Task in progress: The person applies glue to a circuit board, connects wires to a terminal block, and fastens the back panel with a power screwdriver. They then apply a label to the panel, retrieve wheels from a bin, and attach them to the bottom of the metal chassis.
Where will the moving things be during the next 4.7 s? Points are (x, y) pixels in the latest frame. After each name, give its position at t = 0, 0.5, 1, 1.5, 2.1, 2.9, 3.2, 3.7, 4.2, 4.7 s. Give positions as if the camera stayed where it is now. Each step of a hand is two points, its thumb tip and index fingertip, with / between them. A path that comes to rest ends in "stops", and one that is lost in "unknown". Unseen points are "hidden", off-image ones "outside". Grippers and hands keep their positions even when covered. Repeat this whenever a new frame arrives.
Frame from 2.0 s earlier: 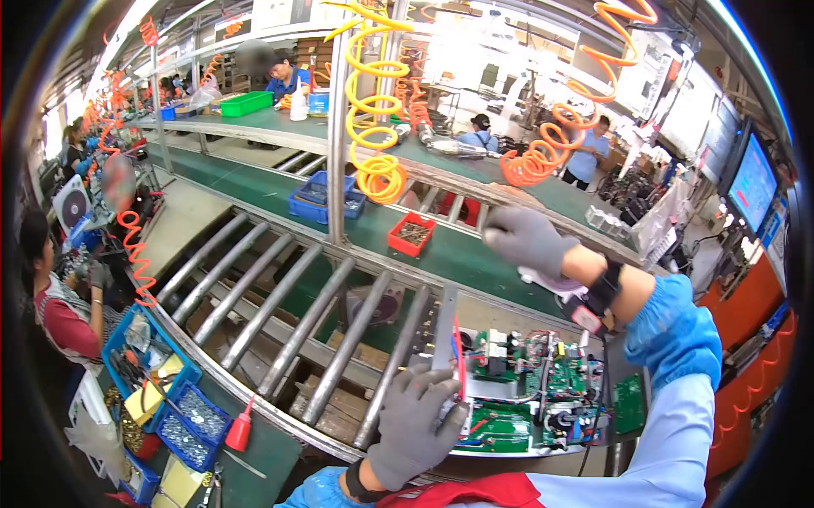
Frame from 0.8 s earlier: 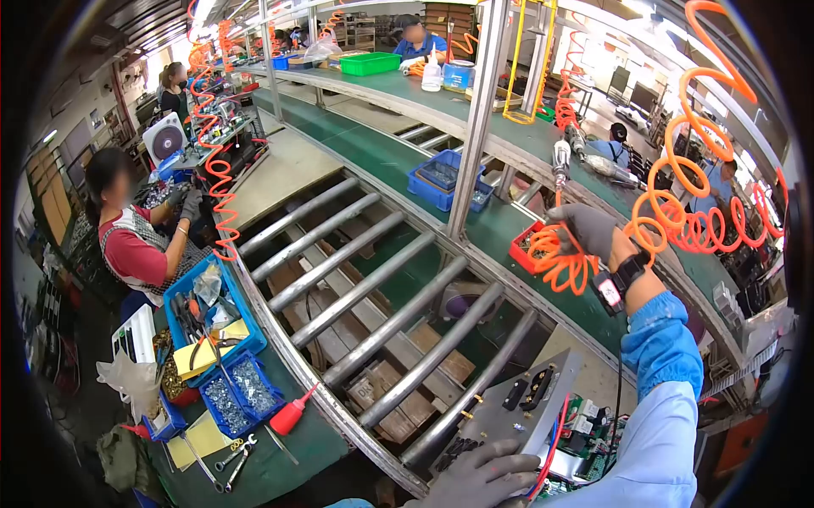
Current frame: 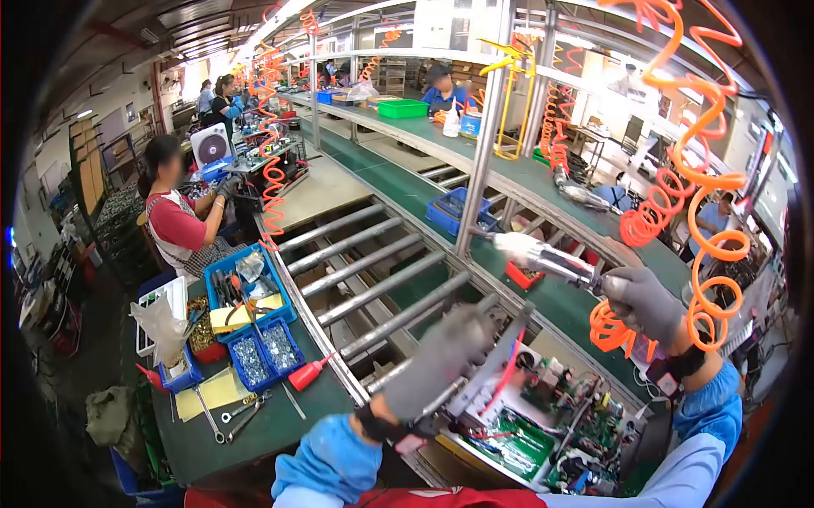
silver pneumatic screwdriver with orange coiled hose: (553, 260) (609, 422) (626, 374) (620, 368) (620, 367) (616, 370) (619, 376) (613, 378) (639, 333) hidden
left hand: (483, 324)/(491, 328) (578, 387)/(584, 401) (529, 362)/(505, 336) (527, 344)/(506, 337) (527, 345)/(508, 336) (522, 350)/(503, 330) (509, 355)/(499, 334) (500, 349)/(494, 327) (520, 382)/(495, 349) (502, 400)/(483, 354)
right hand: (608, 284)/(602, 297) (592, 443)/(571, 377) (597, 396)/(594, 343) (586, 391)/(584, 338) (582, 392)/(581, 339) (577, 396)/(576, 340) (582, 401)/(579, 348) (576, 401)/(572, 351) (623, 359)/(616, 321) (656, 269)/(662, 261)

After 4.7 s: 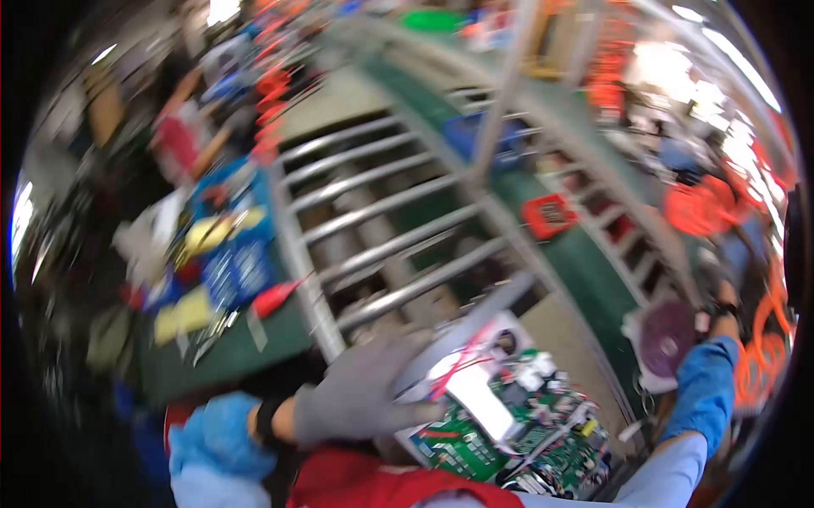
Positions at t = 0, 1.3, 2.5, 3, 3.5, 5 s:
red glue bottle: (273, 298) (248, 335) (522, 459) (516, 462) (505, 459) (268, 328)
left hand: (435, 412)/(429, 336) (269, 329)/(289, 341) (515, 415)/(523, 429) (506, 422)/(527, 433) (499, 427)/(510, 439) (274, 339)/(265, 328)
right hand: (699, 271)/(707, 263) (521, 445)/(531, 411) (533, 405)/(516, 420) (522, 419)/(510, 430) (515, 420)/(505, 431) (561, 371)/(544, 371)

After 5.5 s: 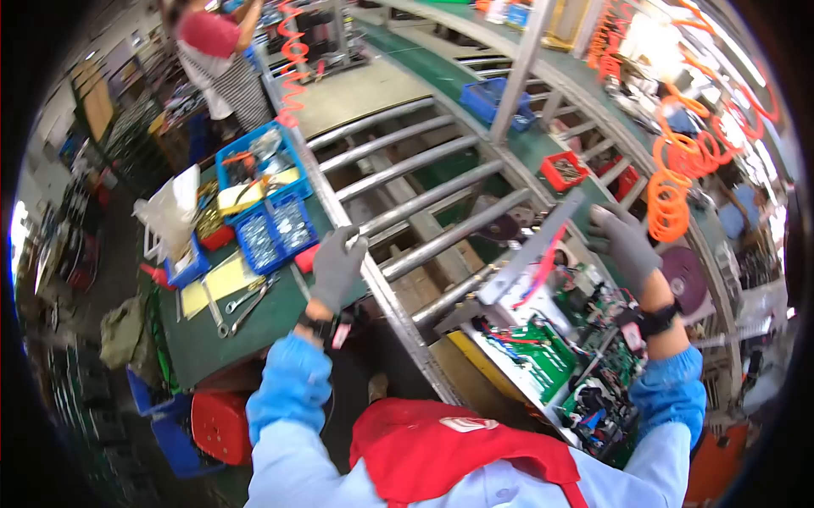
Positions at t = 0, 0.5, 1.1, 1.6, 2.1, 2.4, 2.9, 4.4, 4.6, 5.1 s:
gray metal chassis with circuit boards: (570, 340) (567, 338) (574, 352) (557, 338) (567, 348) (566, 349) (570, 352) (686, 385) (686, 385) (613, 355)
left hand: (364, 241)/(356, 232) (566, 298)/(536, 262) (571, 280)/(563, 231) (561, 282)/(560, 243) (563, 275)/(558, 230) (566, 276)/(557, 235) (568, 276)/(557, 238) (564, 271)/(548, 255) (579, 240)/(578, 210) (592, 214)/(592, 216)
right hand: (598, 209)/(591, 209) (580, 188)/(560, 207) (571, 221)/(563, 212) (565, 222)/(560, 192) (569, 226)/(570, 187) (568, 221)/(565, 188) (566, 222)/(571, 185) (614, 240)/(603, 226) (693, 321)/(685, 288) (649, 470)/(654, 474)

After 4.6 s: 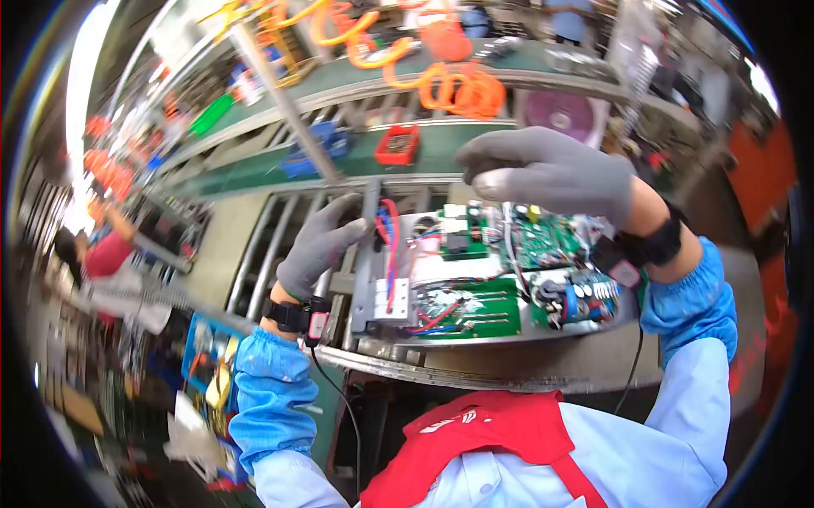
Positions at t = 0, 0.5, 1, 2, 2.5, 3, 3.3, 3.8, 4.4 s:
gray metal chassis with circuit boards: (490, 267) (491, 265) (529, 256) stops
metal tweezers: (305, 406) (305, 406) (305, 406) (305, 406) (296, 404) (280, 438) (262, 451) (266, 446) (271, 446)
left hand: (368, 226)/(364, 199) (380, 188)/(391, 183) (441, 311)/(432, 303) (282, 463)/(281, 460) (270, 464)/(265, 457) (269, 454)/(255, 447) (270, 457)/(261, 447) (287, 461)/(271, 449) (277, 460)/(270, 449)
right hand: (487, 183)/(469, 161) (670, 282)/(684, 275) (597, 130)/(598, 133) (359, 438)/(363, 434) (306, 414)/(306, 404) (287, 445)/(290, 440) (265, 452)/(270, 453) (269, 447)/(275, 446) (275, 448)/(280, 447)

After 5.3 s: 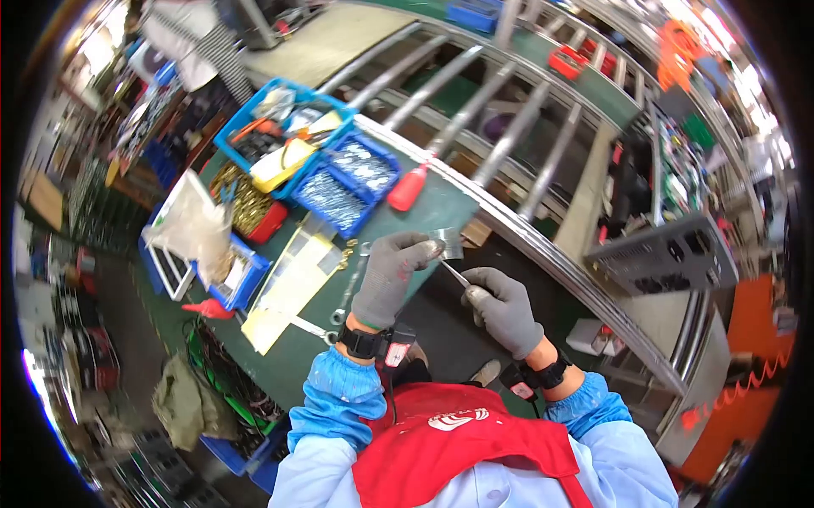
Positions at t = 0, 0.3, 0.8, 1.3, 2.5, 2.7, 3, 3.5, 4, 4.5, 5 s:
metal tweezers: (457, 276) (623, 313) (700, 323) (705, 295) (704, 294) (704, 294) hidden hidden hidden hidden hidden
translucent printed label: (445, 244) (593, 282) (687, 316) (699, 281) (695, 276) (694, 276) hidden hidden hidden hidden hidden
long white strip of barcode labels: hidden hidden hidden hidden hidden hidden hidden hidden hidden (694, 210) (701, 189)
left hand: (433, 246)/(438, 249) (588, 283)/(576, 284) (685, 314)/(677, 311) (697, 282)/(692, 278) (686, 273)/(681, 263) (692, 283)/(693, 286) (700, 289)/(697, 295) (624, 325)/(624, 326) (695, 344)/(695, 334) (682, 309)/(678, 304) (699, 282)/(692, 273)
right hand: (474, 291)/(462, 279) (616, 325)/(617, 318) (693, 323)/(689, 321) (700, 291)/(698, 290) (698, 285)/(697, 286) (698, 287)/(696, 285) (704, 306)/(703, 301) (666, 336)/(659, 333) (727, 298)/(725, 295) (723, 199)/(734, 209) (719, 209)/(717, 209)

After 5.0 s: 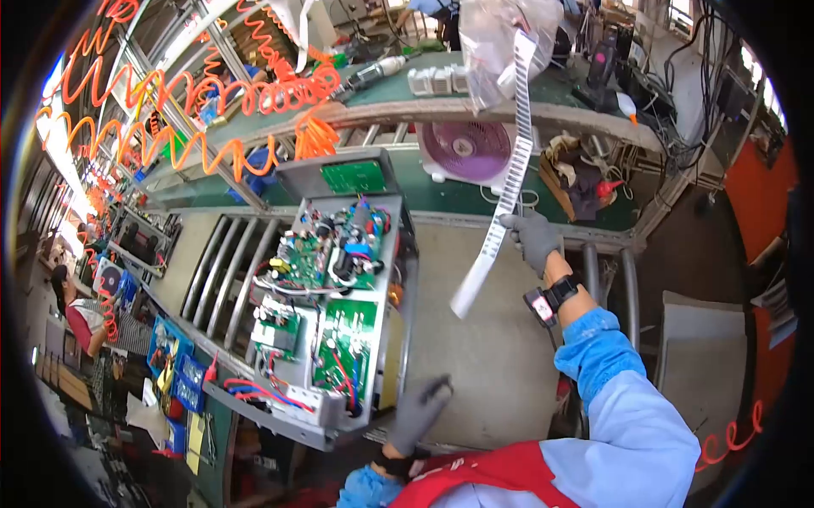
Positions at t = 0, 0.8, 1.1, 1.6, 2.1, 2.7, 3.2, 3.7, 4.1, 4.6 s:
gray metal chassis with circuit boards: (324, 298) (324, 298) (324, 298) (324, 298) (324, 298) (324, 298) (324, 298) (324, 298) (342, 331) (356, 343)
metal tweezers: hidden (567, 376) (565, 378) (563, 379) (572, 375) (681, 249) (678, 247) (609, 357) (346, 461) (337, 434)
long white strip of barcode labels: (511, 190) (488, 209) (497, 205) (495, 206) (491, 213) (488, 119) stops
small white barcode label: hidden (550, 356) (550, 356) (546, 357) (552, 352) (679, 229) (677, 230) (608, 332) (337, 429) (334, 403)
left hand: (448, 393)/(445, 378) (555, 369)/(558, 358) (555, 372)/(558, 358) (551, 373)/(553, 355) (545, 371)/(547, 357) (475, 422)/(471, 412) (457, 438)/(452, 425) (257, 457)/(252, 441) (264, 437)/(263, 425) (266, 439)/(263, 428)
right hand: (505, 222)/(506, 223) (579, 391)/(565, 377) (575, 397)/(562, 378) (575, 395)/(561, 381) (579, 391)/(570, 378) (679, 257)/(678, 251) (677, 259)/(676, 251) (608, 372)/(606, 364) (352, 476)/(347, 457) (345, 450)/(340, 434)

